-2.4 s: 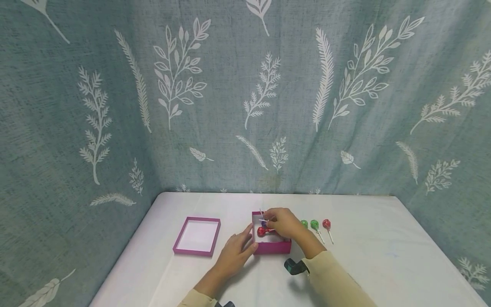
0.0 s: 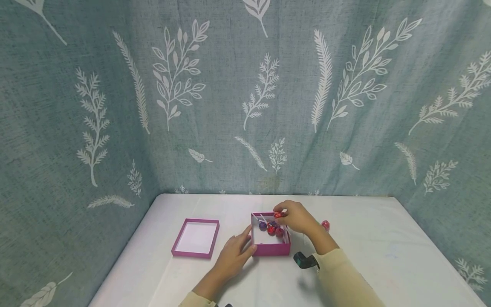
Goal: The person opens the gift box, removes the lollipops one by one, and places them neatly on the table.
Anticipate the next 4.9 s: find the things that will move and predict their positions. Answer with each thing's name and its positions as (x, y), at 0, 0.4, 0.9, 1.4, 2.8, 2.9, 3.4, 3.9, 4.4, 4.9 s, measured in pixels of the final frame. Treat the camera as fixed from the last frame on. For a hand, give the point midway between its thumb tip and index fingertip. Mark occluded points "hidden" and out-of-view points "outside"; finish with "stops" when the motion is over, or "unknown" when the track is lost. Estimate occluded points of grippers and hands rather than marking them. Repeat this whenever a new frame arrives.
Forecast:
red lollipop: (278, 216) (294, 213) (312, 214) (328, 220) (331, 225) (331, 225) (332, 226) stops
right hand: (268, 216) (284, 212) (302, 212) (318, 219) (318, 226) (318, 226) (314, 220) (289, 213) (281, 221) (280, 225)

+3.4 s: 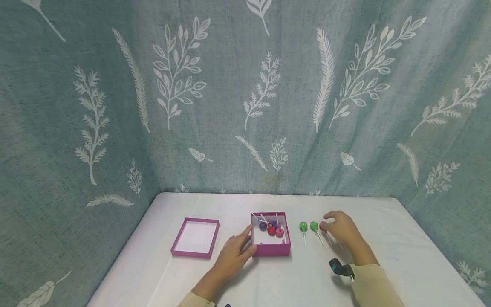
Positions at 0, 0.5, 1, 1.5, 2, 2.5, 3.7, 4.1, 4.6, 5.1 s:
right hand: (315, 220) (290, 213) (282, 222) (280, 225) (281, 226) (282, 228) (301, 223) (309, 221) (307, 233) (295, 232)

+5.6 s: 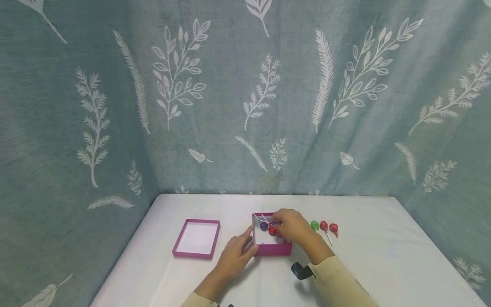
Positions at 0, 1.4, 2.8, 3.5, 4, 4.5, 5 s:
pink lollipop: hidden (293, 230) (311, 255) hidden hidden hidden hidden
right hand: (267, 222) (298, 225) (298, 253) (264, 235) (260, 236) (260, 243) (267, 238)

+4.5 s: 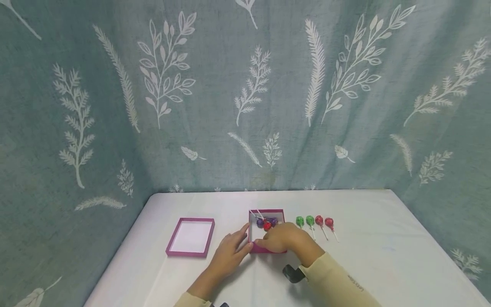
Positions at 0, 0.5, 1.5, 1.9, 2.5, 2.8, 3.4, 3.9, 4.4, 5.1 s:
pink lollipop: hidden hidden (268, 221) (276, 221) (297, 216) (296, 218) (307, 213) (321, 214) (341, 213) (343, 220)
left hand: (244, 231) (244, 232) (243, 232) (243, 232) (243, 232) (245, 236) (243, 238) (243, 243) (240, 233) (241, 234)
right hand: (254, 240) (261, 236) (263, 219) (269, 218) (291, 215) (292, 217) (303, 213) (319, 212) (338, 214) (340, 224)

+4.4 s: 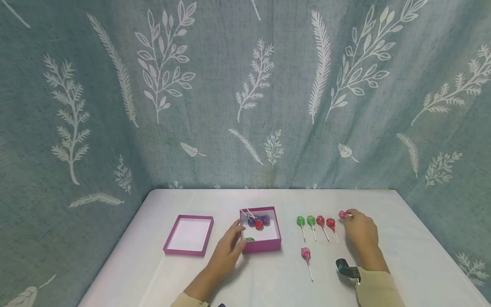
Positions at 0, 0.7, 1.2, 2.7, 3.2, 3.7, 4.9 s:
right hand: (340, 215) (342, 225) (342, 222) (267, 224) stops

